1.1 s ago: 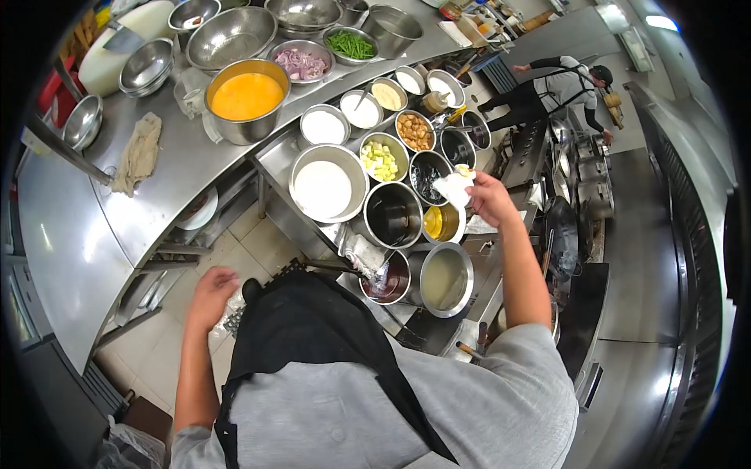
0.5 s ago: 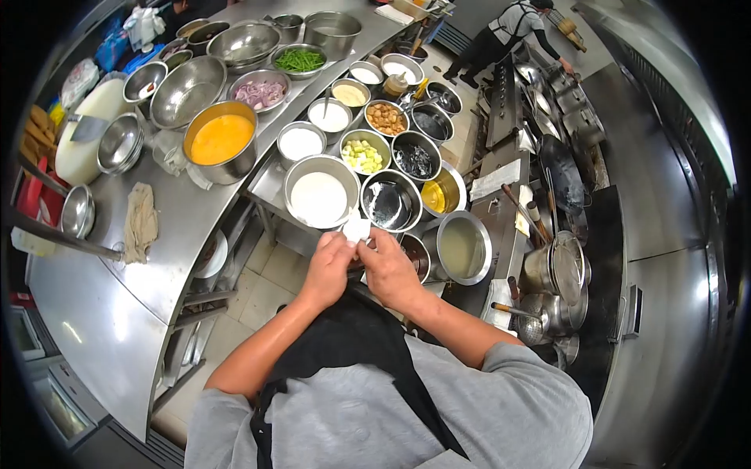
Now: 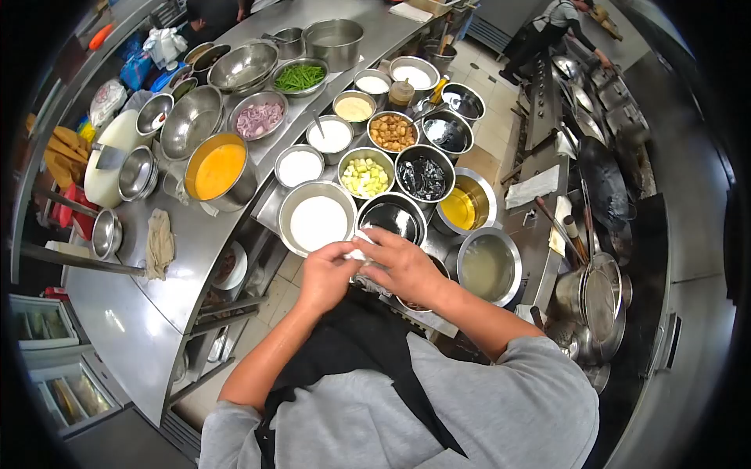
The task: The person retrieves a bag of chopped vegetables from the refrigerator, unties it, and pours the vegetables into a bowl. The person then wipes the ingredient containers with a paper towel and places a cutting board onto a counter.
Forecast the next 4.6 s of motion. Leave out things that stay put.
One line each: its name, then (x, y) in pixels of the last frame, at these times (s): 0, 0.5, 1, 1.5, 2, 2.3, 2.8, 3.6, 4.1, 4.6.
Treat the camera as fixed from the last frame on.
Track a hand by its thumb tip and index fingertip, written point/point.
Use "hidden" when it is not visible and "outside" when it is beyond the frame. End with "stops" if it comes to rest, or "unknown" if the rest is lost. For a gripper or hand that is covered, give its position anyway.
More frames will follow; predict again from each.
white paper towel: (358, 247) (452, 102) (452, 151) (426, 109) (494, 132) (451, 99) (405, 144) (243, 334) (191, 454) outside
left hand: (355, 256)/(358, 244) (300, 311)/(292, 294) (291, 340)/(284, 330) (290, 345)/(278, 335) (278, 354)/(267, 345) (282, 388)/(268, 383) (292, 433)/(289, 423) (235, 372)/(214, 347) (194, 465)/(186, 460) outside
right hand: (371, 265)/(364, 238) (453, 105)/(453, 100) (454, 152)/(458, 153) (424, 117)/(426, 114) (494, 131)/(495, 129) (456, 100)/(457, 98) (476, 86)/(476, 88) (243, 328)/(244, 330) (202, 451)/(204, 448) outside

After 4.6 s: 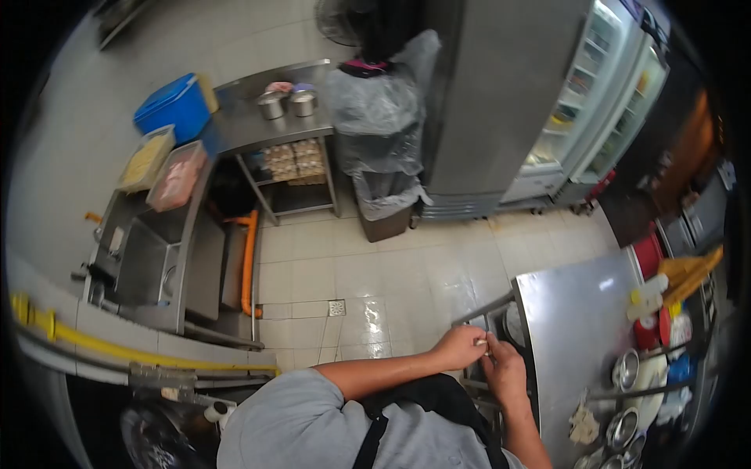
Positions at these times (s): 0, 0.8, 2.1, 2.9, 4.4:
white paper towel: (482, 342) (426, 211) hidden hidden hidden
cream cutting board: (208, 93) (208, 93) (208, 93) (208, 93) (231, 94)
steel pot of grey seafood pieces: (271, 106) (271, 106) (271, 106) (259, 94) (228, 73)
left hand: (484, 343)/(483, 337) (427, 214)/(426, 206) (244, 172)/(240, 174) (199, 125)/(199, 122) (181, 87)/(176, 81)
right hand: (484, 355)/(491, 337) (470, 331)/(478, 314) (299, 111)/(303, 92) (257, 98)/(268, 80) (236, 82)/(238, 76)

